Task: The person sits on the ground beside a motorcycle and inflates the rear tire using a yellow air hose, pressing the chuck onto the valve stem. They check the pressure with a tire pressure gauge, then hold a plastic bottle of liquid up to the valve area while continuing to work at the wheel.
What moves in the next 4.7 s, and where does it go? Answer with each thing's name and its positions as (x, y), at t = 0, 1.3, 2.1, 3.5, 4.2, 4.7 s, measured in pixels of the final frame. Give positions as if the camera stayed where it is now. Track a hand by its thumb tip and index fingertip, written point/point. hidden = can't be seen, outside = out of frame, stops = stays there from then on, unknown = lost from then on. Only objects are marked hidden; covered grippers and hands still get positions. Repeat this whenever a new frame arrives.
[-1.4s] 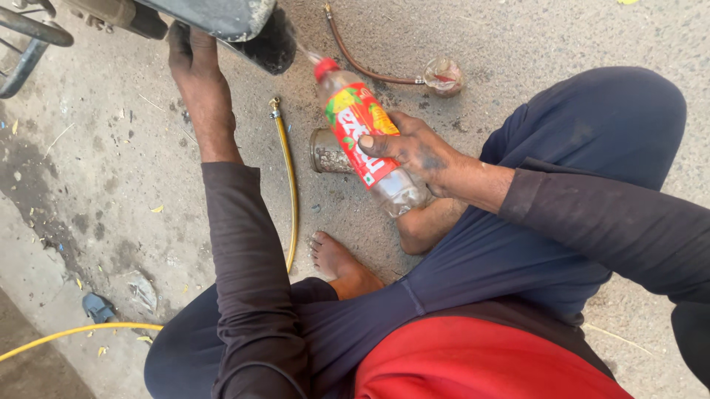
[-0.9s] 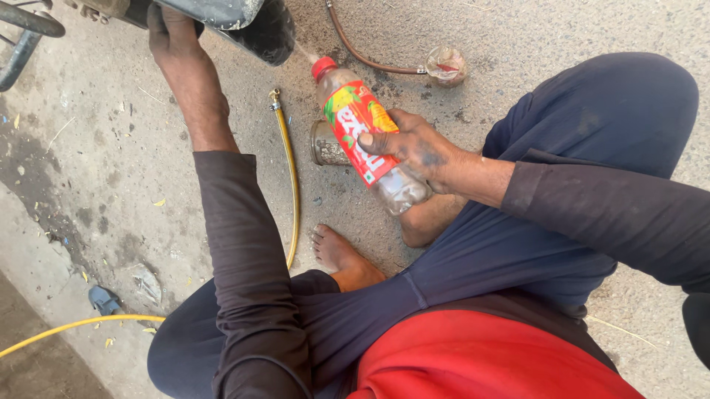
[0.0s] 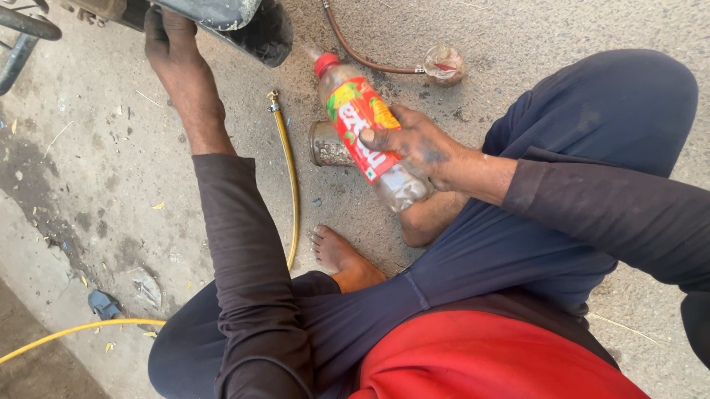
plastic Maaza bottle with red cap and label: (367, 131) (362, 137) (347, 137) (356, 145) (361, 144) (362, 141)
left hand: (174, 9)/outside (179, 2)/outside (179, 3)/outside (187, 2)/(191, 7) (215, 18)/(206, 17) (184, 5)/(186, 2)
right hand: (362, 134)/(364, 124) (357, 140)/(357, 128) (348, 145)/(346, 130) (351, 157)/(354, 137) (354, 151)/(359, 137) (355, 149)/(359, 133)

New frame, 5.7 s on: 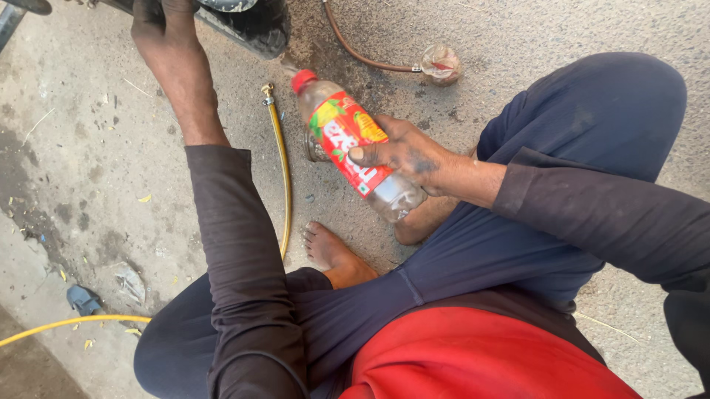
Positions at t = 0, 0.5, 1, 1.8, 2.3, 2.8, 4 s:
plastic Maaza bottle with red cap and label: (354, 143) (361, 133) (356, 133) (366, 123) (363, 127) (359, 133) (369, 119)
left hand: outside (214, 4)/(199, 5) outside outside outside outside/(206, 6) outside/(204, 1)
right hand: (352, 152)/(353, 135) (356, 137)/(356, 124) (356, 143)/(357, 129) (362, 125)/(361, 112) (360, 132)/(357, 120) (356, 146)/(359, 129) (364, 123)/(363, 107)

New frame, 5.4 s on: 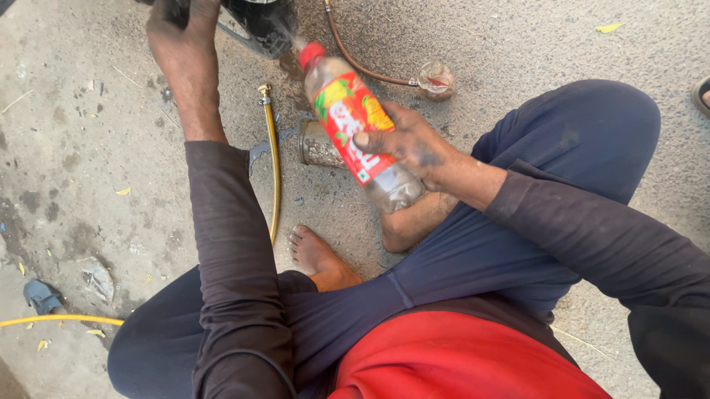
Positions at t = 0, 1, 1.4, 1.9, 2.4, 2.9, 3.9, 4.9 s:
left hand: outside outside/(211, 6) outside/(203, 13) outside outside/(199, 10) outside/(216, 0) outside/(212, 2) outside/(215, 10)
right hand: (357, 138)/(358, 118) (357, 144)/(359, 126) (355, 141)/(355, 121) (362, 137)/(359, 124) (356, 154)/(357, 133) (363, 133)/(361, 123) stops

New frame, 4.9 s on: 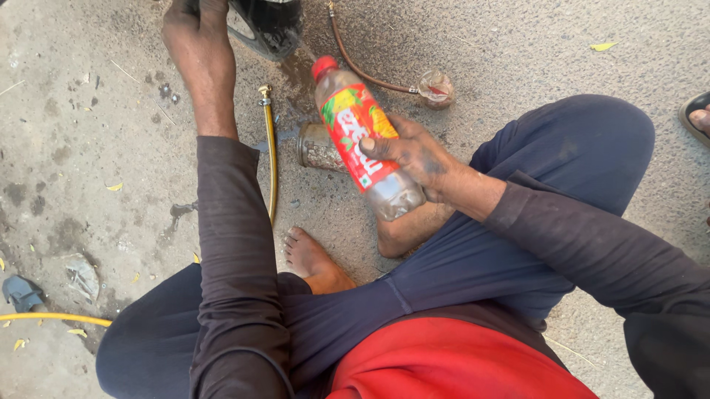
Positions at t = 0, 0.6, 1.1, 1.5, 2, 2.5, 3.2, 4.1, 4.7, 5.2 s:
plastic Maaza bottle with red cap and label: (365, 137) (362, 141) (375, 129) (371, 133) (375, 127) (373, 130) (370, 129) (380, 119) (373, 124) (370, 139)
left hand: outside/(221, 8) outside/(226, 11) outside/(223, 7) outside/(211, 17) outside/(232, 11) outside outside/(238, 2) outside/(226, 22) outside/(233, 5) outside/(230, 23)
right hand: (364, 140)/(360, 127) (362, 144)/(355, 133) (374, 126)/(368, 123) (370, 133)/(363, 123) (378, 121)/(366, 118) (373, 133)/(366, 122) (374, 134)/(366, 124) (380, 116)/(373, 110) (378, 124)/(368, 115) (369, 142)/(364, 132)

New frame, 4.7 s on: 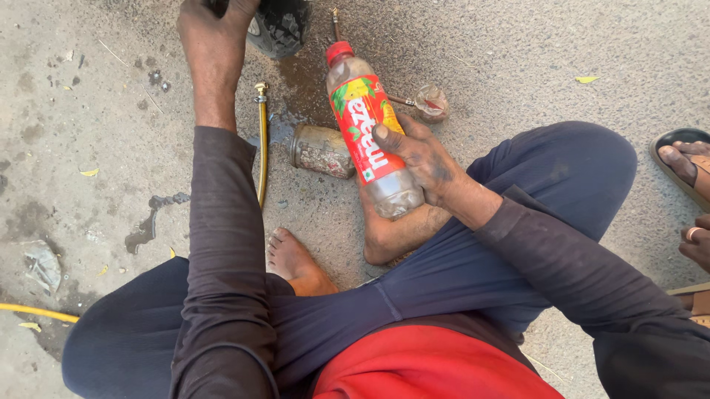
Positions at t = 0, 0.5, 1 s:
plastic Maaza bottle with red cap and label: (371, 130) (367, 144) (373, 135)
left hand: outside outside/(233, 15) outside
right hand: (377, 130)/(365, 120) (367, 147)/(360, 137) (374, 138)/(367, 127)

